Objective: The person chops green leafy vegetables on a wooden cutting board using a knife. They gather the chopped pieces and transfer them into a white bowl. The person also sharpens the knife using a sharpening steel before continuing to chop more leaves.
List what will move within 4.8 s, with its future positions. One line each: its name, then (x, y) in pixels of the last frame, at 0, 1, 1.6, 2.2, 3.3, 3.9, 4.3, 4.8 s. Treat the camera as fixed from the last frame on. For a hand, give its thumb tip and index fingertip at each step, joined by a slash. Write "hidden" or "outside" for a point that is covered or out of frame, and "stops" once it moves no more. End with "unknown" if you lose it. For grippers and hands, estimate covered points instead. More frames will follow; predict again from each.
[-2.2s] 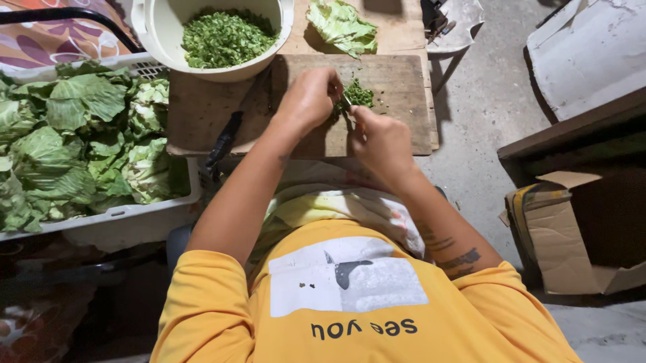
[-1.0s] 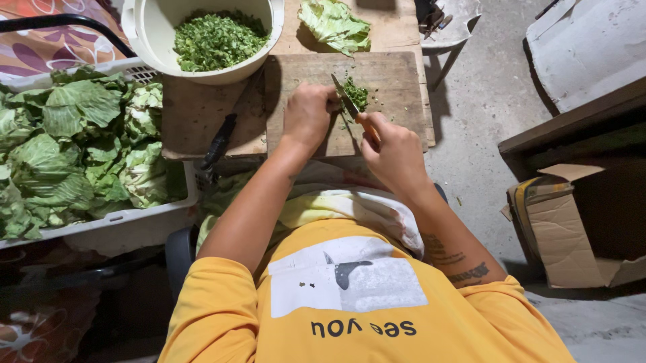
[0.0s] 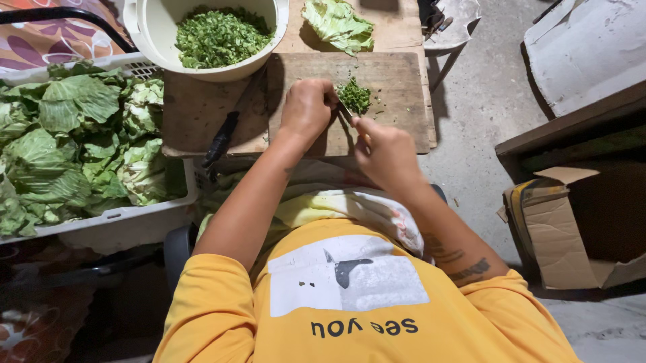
orange-handled knife: (348, 114) (337, 102) (335, 108) (332, 106) (349, 108) (336, 100) (334, 110) (342, 114)
small pile of chopped greens: (352, 97) (351, 96) (350, 97) (339, 102) (353, 96) stops
left hand: (325, 100)/(335, 99) (319, 99)/(322, 103) (312, 99)/(316, 99) (300, 94)/(298, 94) (327, 111)/(334, 106) (324, 103)/(329, 102) (321, 109)/(326, 107) (320, 109)/(327, 103)
right hand: (359, 139)/(352, 121) (352, 128)/(346, 115) (350, 132)/(344, 119) (347, 136)/(342, 116) (363, 132)/(357, 118) (349, 128)/(345, 113) (344, 139)/(341, 122) (361, 140)/(353, 125)

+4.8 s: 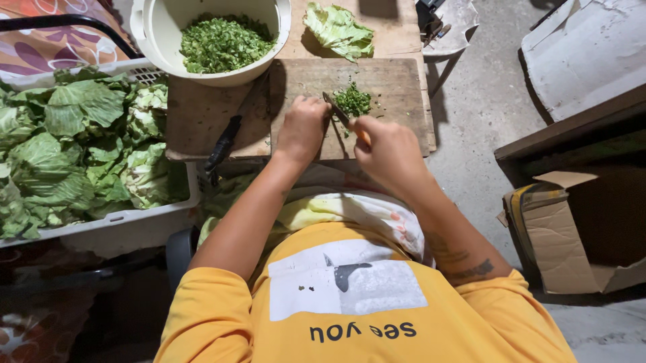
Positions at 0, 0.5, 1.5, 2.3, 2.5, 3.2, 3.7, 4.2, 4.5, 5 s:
orange-handled knife: (343, 118) (333, 105) (351, 112) (363, 127) (368, 118) (351, 113) (351, 116) (338, 104) (345, 119) (334, 104)
left hand: (321, 114)/(328, 107) (322, 107)/(327, 101) (317, 102)/(313, 100) (332, 111)/(333, 95) (328, 106)/(325, 81) (333, 111)/(339, 104) (329, 113)/(333, 113) (326, 113)/(333, 110) (323, 112)/(333, 105) (329, 115)/(326, 112)
right hand: (361, 143)/(354, 129) (348, 129)/(341, 115) (369, 136)/(362, 117) (385, 149)/(373, 133) (391, 141)/(380, 124) (362, 141)/(359, 122) (363, 145)/(359, 126) (353, 130)/(346, 115) (360, 147)/(353, 129) (349, 132)/(345, 117)

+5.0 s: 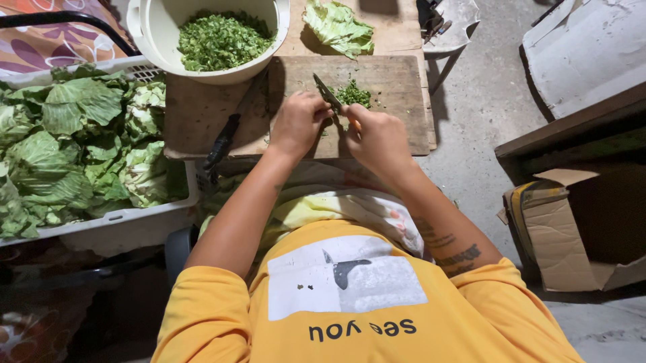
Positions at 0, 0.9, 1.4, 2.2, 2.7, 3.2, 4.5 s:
orange-handled knife: (334, 101) (334, 106) (331, 107) (368, 103) (369, 122) (389, 107) (267, 25)
small pile of chopped greens: (350, 96) (348, 98) (347, 98) (343, 102) (344, 101) (341, 102) (229, 9)
left hand: (329, 112)/(326, 109) (321, 114)/(326, 113) (317, 114)/(324, 111) (314, 96)/(312, 100) (338, 126)/(326, 105) (344, 131)/(315, 77) unknown
right hand: (349, 129)/(344, 114) (350, 133)/(345, 118) (345, 134)/(339, 118) (384, 134)/(376, 115) (376, 149)/(375, 128) (395, 133)/(395, 116) (293, 49)/(280, 29)

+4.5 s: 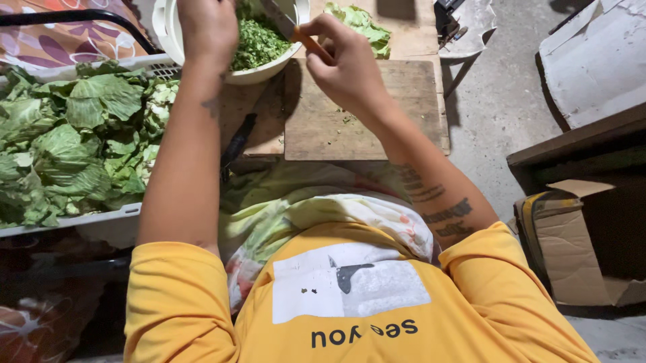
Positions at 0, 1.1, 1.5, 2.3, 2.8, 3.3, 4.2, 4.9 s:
orange-handled knife: (289, 28) (280, 22) (273, 24) (299, 7) (295, 14) (282, 30) (296, 28) (351, 45)
small pile of chopped greens: (252, 12) (347, 100) stops
right hand: (313, 52)/(301, 33) (315, 37)/(299, 26) (301, 42)/(294, 30) (324, 22)/(308, 9) (314, 43)/(303, 25) (308, 59)/(297, 41) (319, 48)/(307, 35) (360, 48)/(345, 46)

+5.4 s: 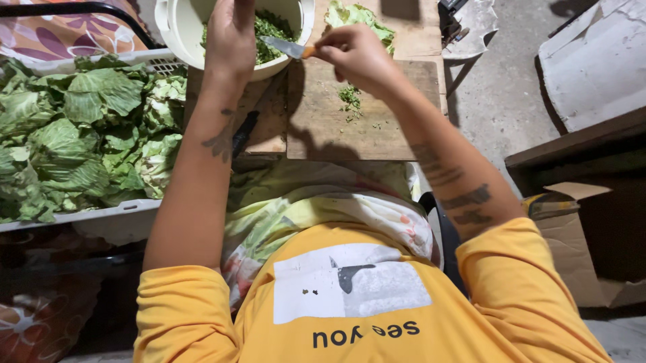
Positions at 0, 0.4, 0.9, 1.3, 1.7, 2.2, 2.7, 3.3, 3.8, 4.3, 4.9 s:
orange-handled knife: (297, 49) (355, 68) (370, 76) (372, 80) (369, 71) (269, 38) (310, 43) (416, 77) (431, 105) (383, 112) (349, 125)
small pile of chopped greens: (349, 99) (349, 99) (349, 99) (349, 99) (349, 99) (349, 99) (349, 99) (349, 99) (349, 99) (355, 103) (342, 120)
left hand: outside/(250, 12) outside/(286, 21) (326, 13)/(305, 55) (333, 50)/(301, 50) (306, 77)/(271, 74) outside (255, 3)/(262, 10) (335, 88)/(314, 52) (375, 109)/(344, 65) (356, 132)/(348, 84) (340, 118)/(344, 101)
right hand: (318, 50)/(314, 50) (389, 72)/(377, 67) (404, 86)/(392, 79) (400, 91)/(391, 83) (395, 83)/(387, 73) (305, 64)/(294, 43) (334, 48)/(327, 45) (431, 97)/(423, 86) (442, 131)/(438, 112) (401, 140)/(399, 121) (364, 147)/(363, 130)

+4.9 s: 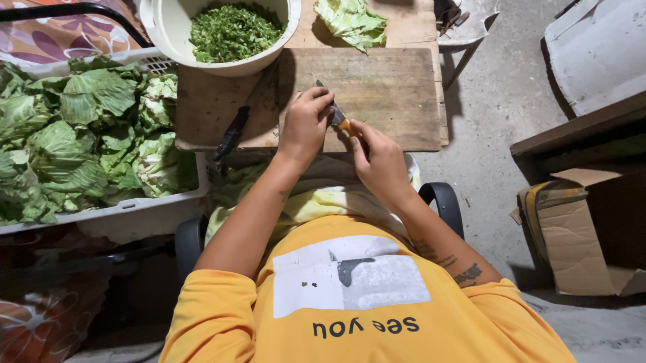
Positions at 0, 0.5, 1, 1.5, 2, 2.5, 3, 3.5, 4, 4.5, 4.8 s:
orange-handled knife: (338, 116) (281, 21) (260, 4) (264, 2) (284, 18) (431, 90) (368, 139) (327, 143) (270, 26) (279, 23) (278, 15)
left hand: (330, 109)/(333, 92) outside outside outside/(225, 0) (252, 3)/outside (318, 104)/(315, 80) (321, 137)/(318, 108) (310, 120)/(307, 115) outside/(227, 1) outside outside
right hand: (354, 138)/(352, 121) (305, 43)/(302, 28) (285, 29)/(272, 9) (289, 16)/(277, 8) (309, 25)/(298, 19) (452, 109)/(448, 95) (388, 169)/(385, 150) (345, 165)/(342, 147) (300, 61)/(289, 34) (303, 34)/(295, 26) (310, 30)/(302, 19)

